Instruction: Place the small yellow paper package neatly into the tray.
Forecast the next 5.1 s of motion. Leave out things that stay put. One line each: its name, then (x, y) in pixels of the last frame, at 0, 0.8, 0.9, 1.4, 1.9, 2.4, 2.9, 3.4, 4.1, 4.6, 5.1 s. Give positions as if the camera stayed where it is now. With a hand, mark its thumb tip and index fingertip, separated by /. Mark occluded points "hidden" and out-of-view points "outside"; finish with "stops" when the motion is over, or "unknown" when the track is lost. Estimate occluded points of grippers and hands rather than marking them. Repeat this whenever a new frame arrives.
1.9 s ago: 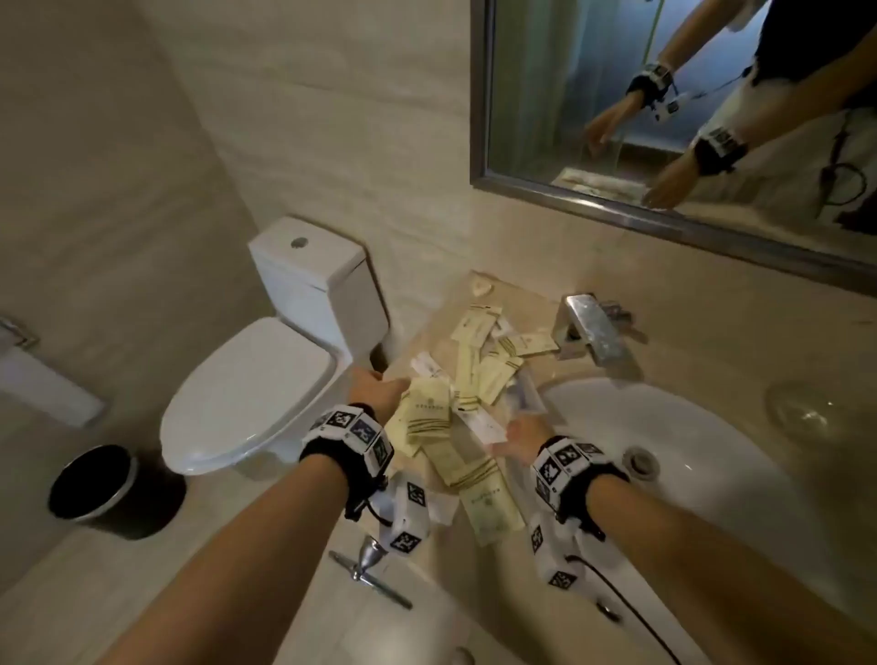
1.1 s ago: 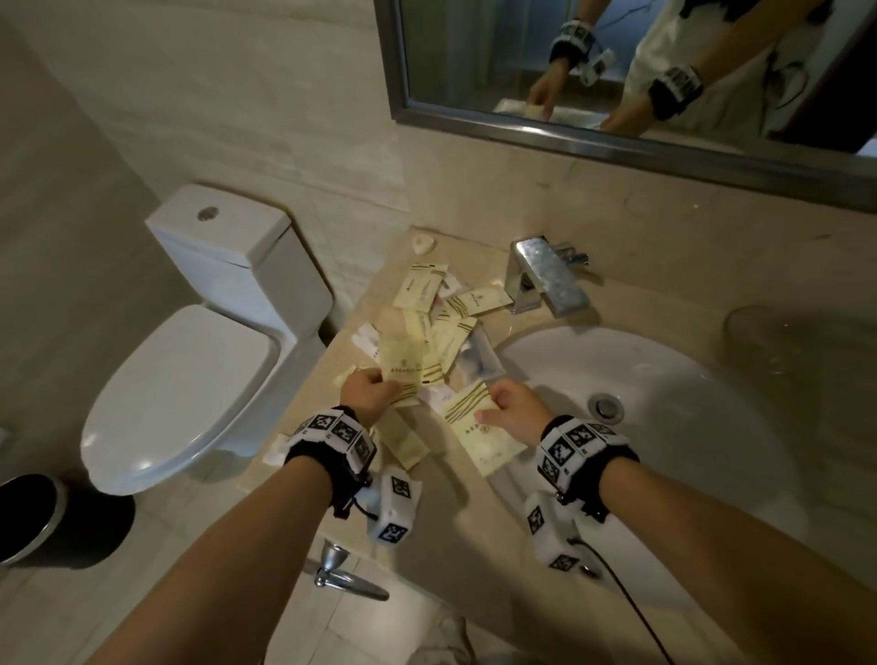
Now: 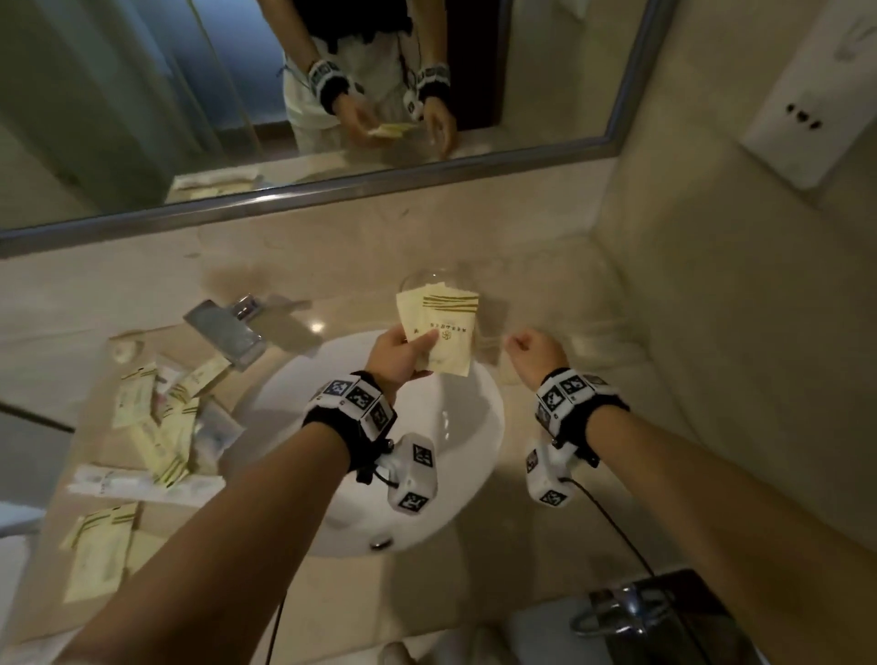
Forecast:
small yellow paper package: (449, 330) (479, 325) (479, 325) (490, 322) (521, 331) (495, 339) (500, 351) (522, 373) (544, 361) (532, 384) (526, 373)
small yellow paper package: (412, 314) (435, 314) (436, 314) (446, 311) (478, 318) (450, 323) (454, 331) (479, 339) (444, 344) stops
clear plastic tray: (555, 302) (555, 302) (555, 302) (553, 304) (562, 316) (558, 335) (575, 378) (569, 374) stops
left hand: (436, 333)/(435, 331) (460, 328)/(461, 325) (461, 327)/(462, 326) (473, 324)/(472, 322) (504, 336)/(503, 330) (477, 340)/(477, 335) (481, 349)/(482, 345) (503, 368)/(496, 353) (458, 348)/(454, 346) stops
right hand: (505, 337)/(509, 348) (584, 333)/(563, 335) (602, 330)/(564, 333) (597, 337)/(556, 333) (608, 341)/(564, 351) (576, 369)/(566, 371) (597, 417)/(592, 415) (519, 360)/(517, 362) (552, 373)/(543, 364) (543, 385)/(558, 355) (548, 364)/(553, 370)

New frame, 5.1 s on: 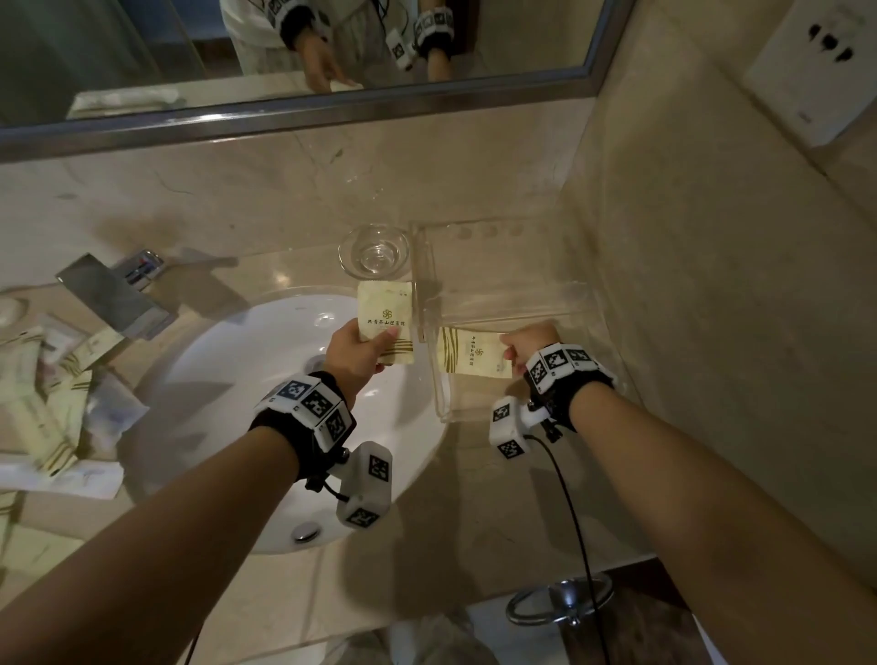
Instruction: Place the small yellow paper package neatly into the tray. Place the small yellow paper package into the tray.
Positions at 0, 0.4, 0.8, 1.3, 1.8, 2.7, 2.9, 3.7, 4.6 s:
small yellow paper package: (476, 352) (473, 336) (486, 337) (561, 349) (546, 330) (558, 325) stops
small yellow paper package: (386, 321) (390, 321) (444, 333) (484, 335) stops
left hand: (394, 327)/(388, 325) (398, 332)/(394, 327) (436, 361)/(433, 336) (490, 357)/(480, 339) (460, 353)/(462, 344) (212, 348)/(213, 351) (41, 410)/(43, 409) outside outside
right hand: (502, 341)/(506, 350) (508, 323)/(498, 327) (501, 308)/(497, 327) (583, 361)/(586, 356) (574, 344)/(576, 345) (334, 297)/(318, 304) (148, 351)/(131, 364) (26, 446)/(50, 447) (50, 448)/(58, 442)

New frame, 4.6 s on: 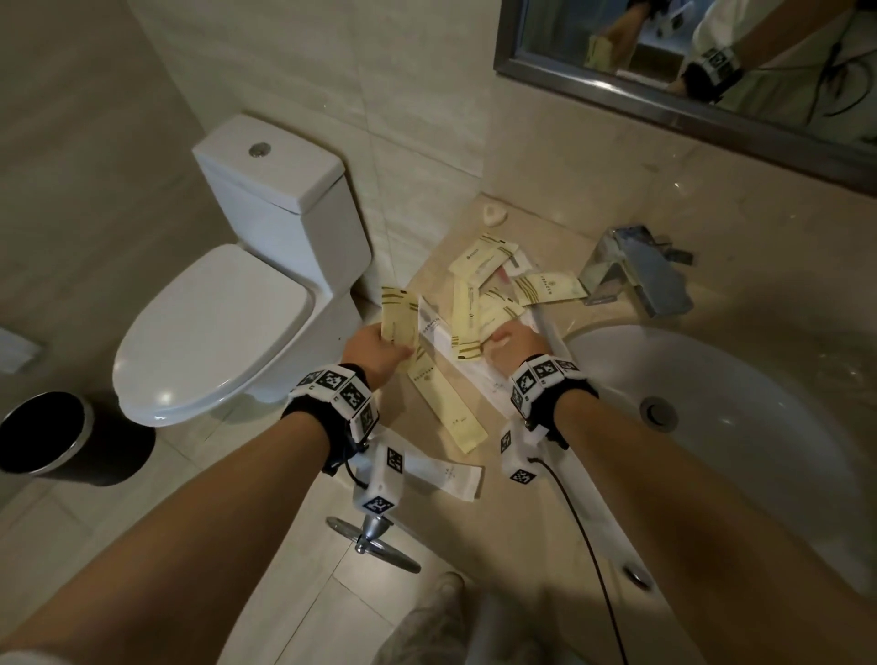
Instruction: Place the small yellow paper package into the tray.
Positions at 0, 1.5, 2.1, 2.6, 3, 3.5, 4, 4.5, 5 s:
small yellow paper package: (399, 317) (486, 254) (781, 311) outside outside outside outside outside outside
small yellow paper package: (551, 288) (532, 273) (866, 363) outside outside outside hidden hidden hidden
left hand: (413, 346)/(406, 338) (500, 284)/(490, 283) (759, 340)/(738, 325) outside outside outside outside outside outside
right hand: (494, 346)/(493, 343) (566, 279)/(544, 267) outside outside unknown

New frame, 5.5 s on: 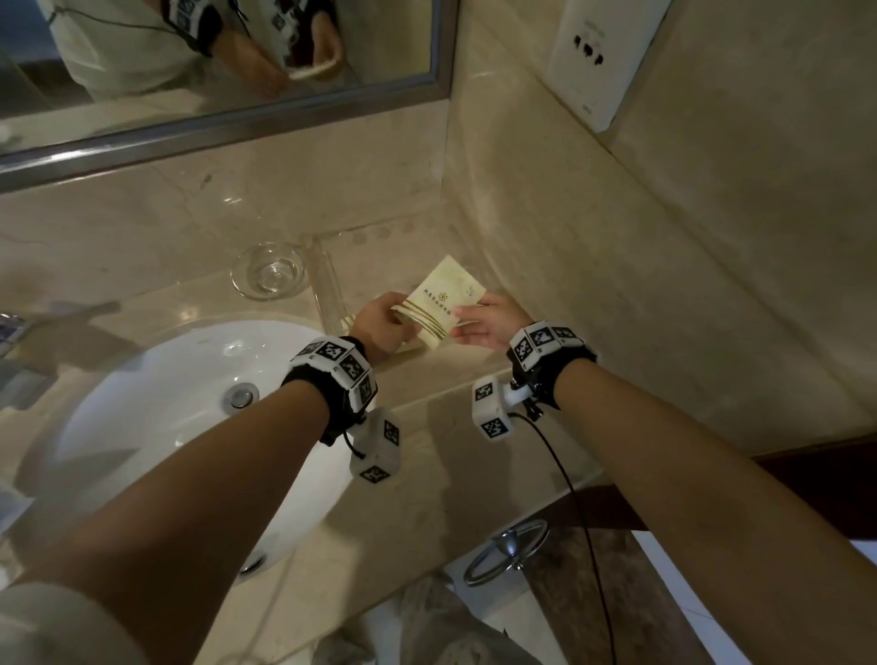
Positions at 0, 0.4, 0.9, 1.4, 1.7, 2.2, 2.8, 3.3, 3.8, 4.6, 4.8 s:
small yellow paper package: (441, 299) (467, 331) (456, 312) (449, 312) stops
left hand: (413, 330)/(410, 308) (402, 316)/(419, 308) (359, 325)/(378, 317) (344, 322)/(365, 318) (285, 319)/(305, 309) outside outside outside outside outside outside
right hand: (453, 310)/(450, 308) (482, 335)/(485, 332) (467, 315)/(470, 318) (485, 286)/(488, 309) (417, 260)/(417, 286) outside outside outside outside outside outside

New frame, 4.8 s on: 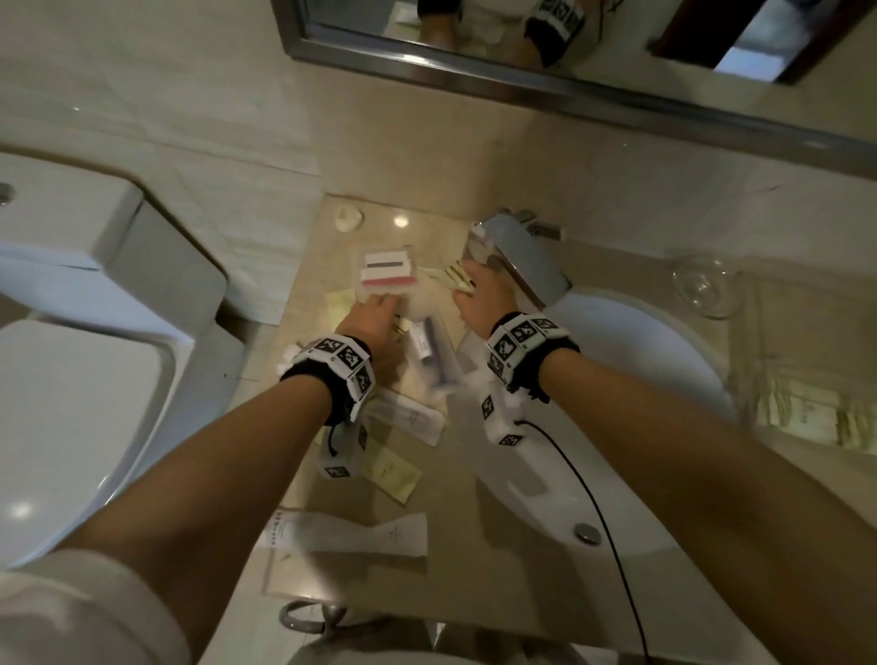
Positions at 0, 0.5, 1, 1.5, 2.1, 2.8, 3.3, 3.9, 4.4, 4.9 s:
small yellow paper package: (456, 277) (467, 258) (718, 306) outside outside outside outside stops
small yellow paper package: (400, 326) (406, 276) (584, 271) (781, 362) (779, 389) (802, 394) outside outside outside outside
left hand: (399, 343)/(398, 298) (385, 266)/(401, 261) (588, 240)/(576, 206) (792, 352)/(788, 298) (797, 382)/(786, 338) (825, 379)/(814, 366) outside outside (856, 424)/(825, 420) (844, 416)/(814, 411)
right hand: (458, 293)/(453, 273) (455, 268)/(459, 240) (673, 275)/(674, 236) outside (823, 444)/(825, 458) (848, 421)/(818, 439) outside outside outside outside

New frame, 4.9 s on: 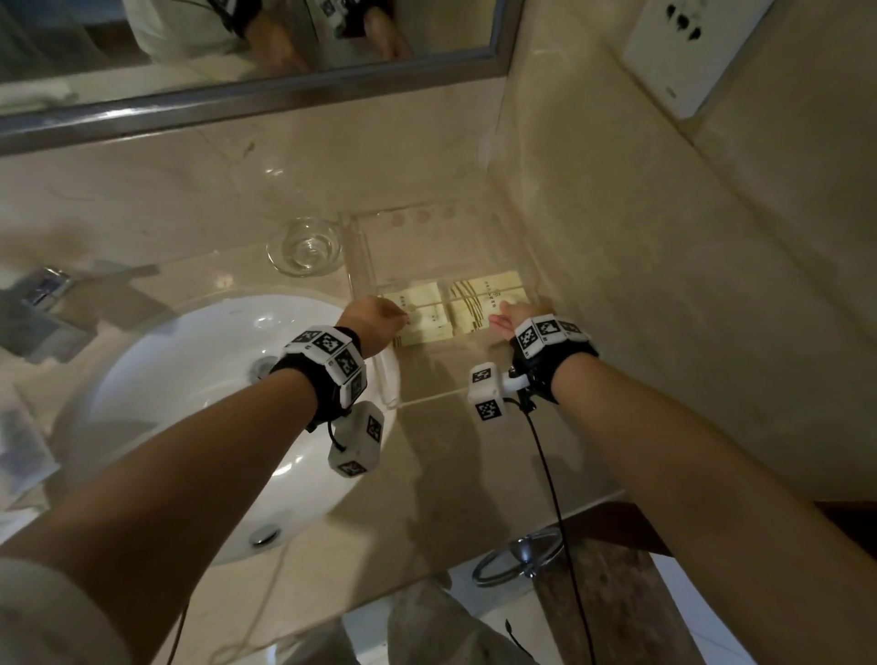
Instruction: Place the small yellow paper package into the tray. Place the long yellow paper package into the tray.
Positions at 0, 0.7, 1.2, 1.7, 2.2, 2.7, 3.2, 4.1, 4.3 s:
left hand: (405, 314)/(403, 318) (380, 316)/(380, 321) (401, 315)/(412, 322) (388, 310)/(402, 317) (100, 325)/(120, 327) outside outside outside outside
right hand: (503, 304)/(508, 307) (450, 327)/(445, 329) (479, 325)/(478, 323) (476, 321)/(478, 318) (184, 300)/(168, 315) outside outside outside outside

